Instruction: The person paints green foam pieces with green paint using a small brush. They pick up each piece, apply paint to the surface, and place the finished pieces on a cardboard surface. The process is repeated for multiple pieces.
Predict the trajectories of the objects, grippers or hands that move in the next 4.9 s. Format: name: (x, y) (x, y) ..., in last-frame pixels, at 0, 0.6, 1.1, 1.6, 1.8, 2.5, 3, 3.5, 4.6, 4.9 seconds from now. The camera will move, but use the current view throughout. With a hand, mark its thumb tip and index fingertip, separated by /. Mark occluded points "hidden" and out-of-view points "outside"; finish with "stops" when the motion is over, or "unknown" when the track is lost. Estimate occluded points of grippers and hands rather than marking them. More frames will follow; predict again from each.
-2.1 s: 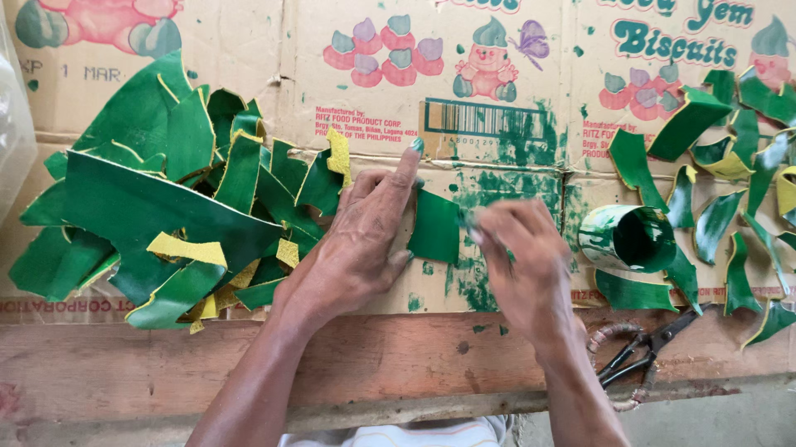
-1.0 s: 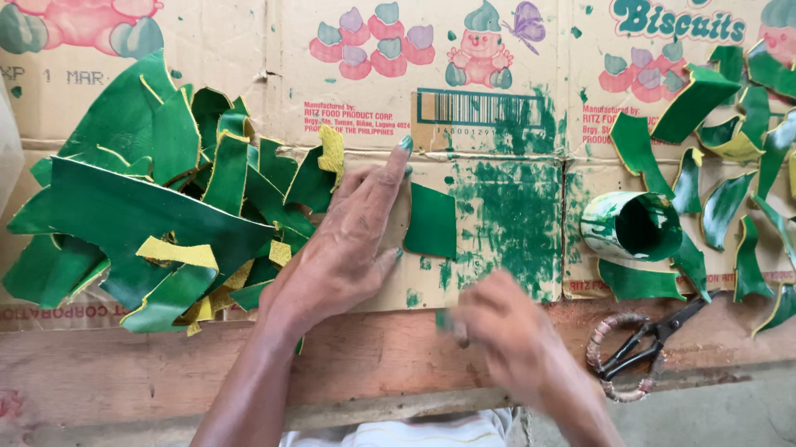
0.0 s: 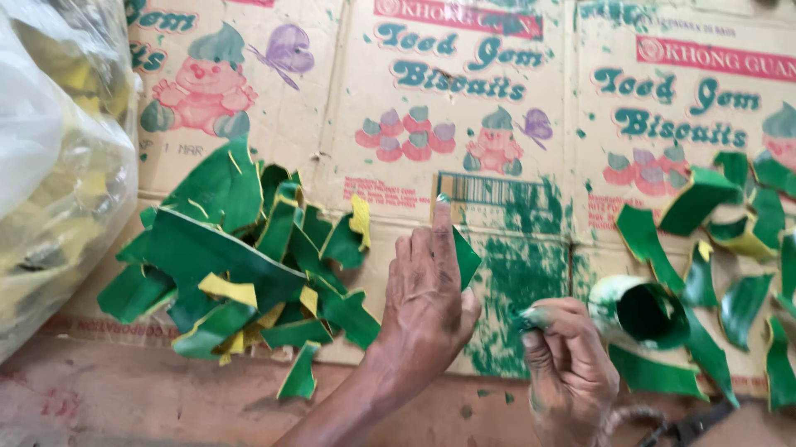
squarish green foam piece: (465, 258) outside outside outside outside hidden hidden hidden hidden hidden
jagged green foam piece with yellow back: (348, 236) (348, 236) (348, 236) (348, 236) (348, 236) (373, 202) (464, 231) (480, 239) (476, 231) (467, 237)
small paint-soaked green dauber: (527, 323) (447, 40) outside outside outside (425, 175) (516, 216) (539, 226) (531, 222) (558, 228)
left hand: (467, 293)/(433, 199) (384, 59)/outside outside outside outside (350, 177)/(348, 133) (425, 224)/(436, 206) (461, 246)/(459, 202) (455, 240)/(468, 206) (453, 241)/(468, 224)
right hand: (525, 332)/(535, 319) (448, 41)/(450, 43) outside outside outside (427, 182)/(433, 175) (520, 224)/(526, 215) (554, 235)/(553, 219) (540, 228)/(540, 219) (563, 232)/(566, 222)

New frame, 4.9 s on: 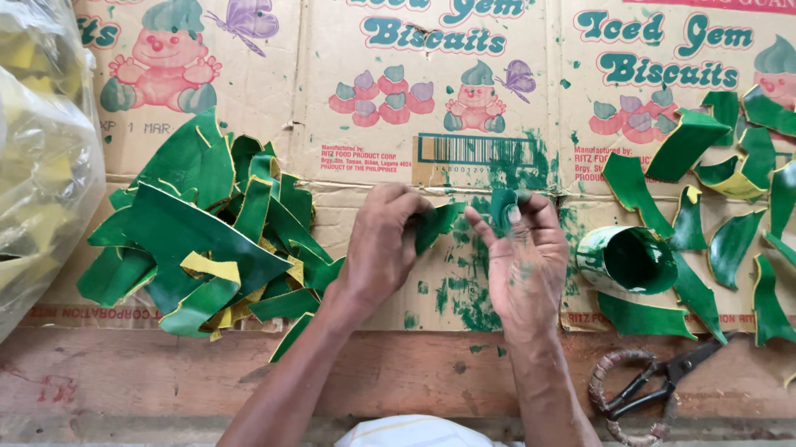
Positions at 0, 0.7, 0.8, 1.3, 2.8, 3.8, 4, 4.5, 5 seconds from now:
jagged green foam piece with yellow back: (437, 223) (452, 215) (452, 212) (442, 236) (452, 242) (443, 250) stops
small paint-soaked green dauber: (505, 207) (523, 225) (518, 224) (502, 235) (512, 235) (479, 243) (458, 251) (451, 261) (493, 262)
left hand: (417, 226)/(428, 210) (432, 245)/(452, 209) (434, 248)/(452, 212) (433, 238)/(442, 213) (442, 254)/(440, 235) (427, 271)/(424, 262) (428, 273)/(423, 267) (432, 276)/(424, 273) (431, 276)/(419, 268)
right hand: (510, 211)/(512, 202) (531, 234)/(534, 218) (530, 236)/(534, 219) (516, 243)/(516, 226) (526, 245)/(527, 225) (477, 251)/(484, 239) (463, 253)/(468, 241) (459, 257)/(459, 246) (492, 269)/(495, 259)

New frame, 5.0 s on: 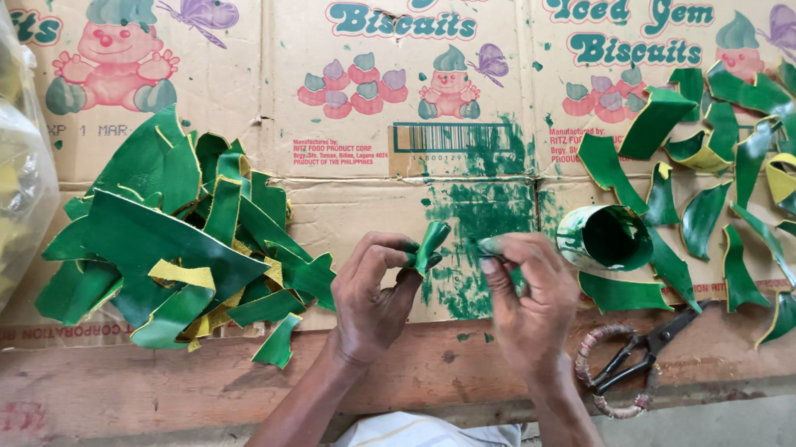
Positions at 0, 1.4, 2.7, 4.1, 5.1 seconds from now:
jagged green foam piece with yellow back: (430, 246) (416, 275) (427, 257) (404, 255) (422, 249)
small paint-soaked green dauber: (480, 250) (639, 254) (491, 265) (408, 218) (425, 283)
left hand: (417, 267)/(405, 260) (413, 310)/(385, 238) (416, 284)/(395, 215) (403, 282)/(360, 206) (380, 267)/(400, 223)
right hand: (479, 257)/(482, 246) (647, 267)/(660, 253) (498, 272)/(494, 258) (419, 226)/(408, 213) (454, 293)/(428, 277)

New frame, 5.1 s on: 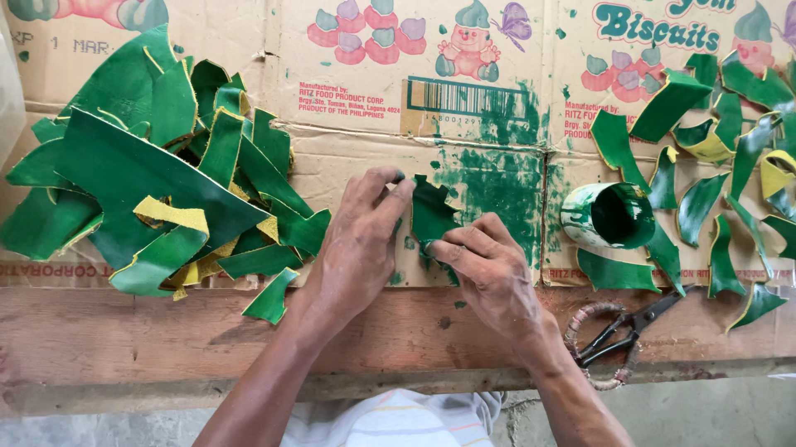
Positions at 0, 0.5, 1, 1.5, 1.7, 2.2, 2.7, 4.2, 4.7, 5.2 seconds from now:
jagged green foam piece with yellow back: (430, 214) (435, 218) (429, 218) (434, 218) (431, 220) (424, 219) (428, 220) (445, 195) outside outside
small paint-soaked green dauber: (428, 250) (437, 261) (433, 207) (479, 246) (440, 207) (431, 223) (450, 218) (487, 262) (385, 12) outside
left hand: (383, 229)/(410, 184) (393, 213)/(415, 168) (391, 220)/(414, 166) (394, 217)/(415, 168) (393, 221)/(414, 168) (393, 213)/(412, 168) (388, 214)/(409, 174) (465, 213)/(435, 138) (353, 13)/outside outside
right hand: (455, 262)/(433, 243) (460, 273)/(443, 256) (452, 218)/(438, 204) (485, 250)/(475, 243) (453, 217)/(446, 203) (445, 234)/(433, 226) (462, 233)/(457, 220) (486, 273)/(491, 256) (388, 26)/(392, 11) outside

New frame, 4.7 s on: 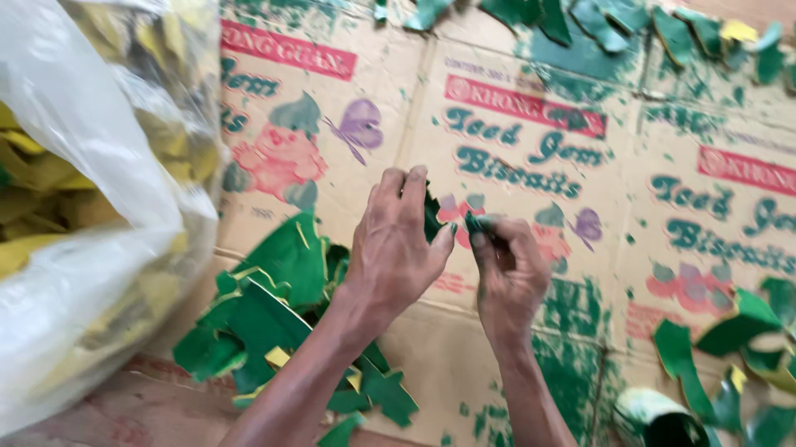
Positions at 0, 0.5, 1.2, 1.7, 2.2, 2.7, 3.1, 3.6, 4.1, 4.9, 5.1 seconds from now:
jagged green foam piece with yellow back: (432, 217) (363, 24) hidden hidden hidden hidden hidden hidden hidden hidden hidden
elongated notched green foam piece: (389, 395) (389, 395) (389, 395) (389, 395) (454, 385) (520, 376) (523, 377) (510, 388) (504, 391) (500, 386) (504, 392)
small paint-soaked green dauber: (475, 223) (437, 99) (437, 127) (469, 261) (521, 360) (626, 429) (581, 412) (555, 408) (526, 378) (501, 391) (514, 357)
left hand: (451, 231)/(423, 168) (382, 42)/outside (397, 109)/(402, 73) (378, 290)/(385, 274) (434, 405)/(436, 397) (494, 380)/(504, 354) outside/(518, 415) outside/(509, 441) outside/(507, 443) outside outside
right hand: (476, 233)/(481, 224) (434, 107)/(438, 102) (442, 139)/(444, 135) (473, 269)/(479, 266) (525, 371)/(537, 362) (623, 437)/(635, 437) (576, 420)/(586, 411) (554, 415)/(560, 405) (532, 387)/(531, 378) (512, 392)/(507, 385) (518, 370)/(518, 365)

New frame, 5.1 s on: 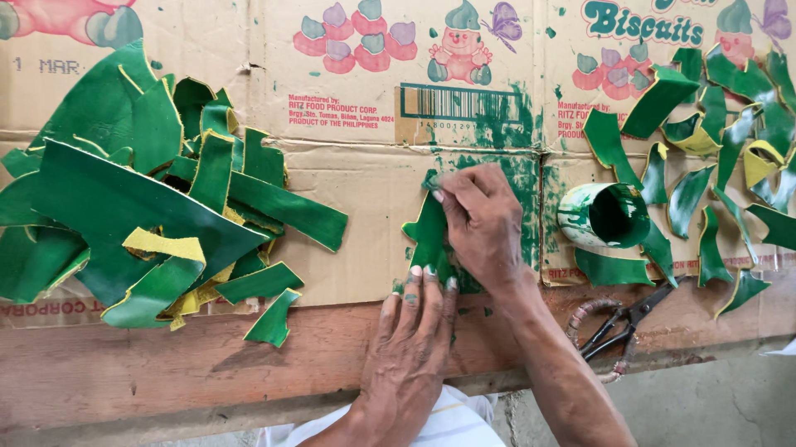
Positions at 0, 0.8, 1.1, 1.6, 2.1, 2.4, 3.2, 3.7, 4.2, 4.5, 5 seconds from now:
elongated notched green foam piece: (429, 233) (429, 235) (427, 223) (430, 235) (446, 245) (447, 246) (445, 238) (438, 241) (436, 239) (437, 241) (440, 245)
small paint-soaked green dauber: (433, 185) (438, 215) (416, 257) (421, 283) (435, 291) (435, 292) (454, 311) (433, 193) (442, 269) (444, 286) (474, 196)
left hand: (432, 343)/(443, 285) (430, 340)/(448, 286) (419, 343)/(432, 301) (394, 246)/(408, 199) (405, 258)/(425, 211) (428, 253)/(446, 227) (399, 236)/(415, 215) (403, 243)/(414, 223) (404, 244)/(411, 230) (401, 246)/(409, 230) (404, 251)/(411, 233)
right hand: (439, 200)/(437, 192) (451, 220)/(438, 213) (440, 267)/(424, 251) (453, 296)/(429, 280) (464, 306)/(443, 289) (465, 312)/(442, 289) (470, 310)/(462, 303) (443, 200)/(439, 187) (469, 278)/(443, 260) (479, 307)/(447, 281) (477, 215)/(476, 196)

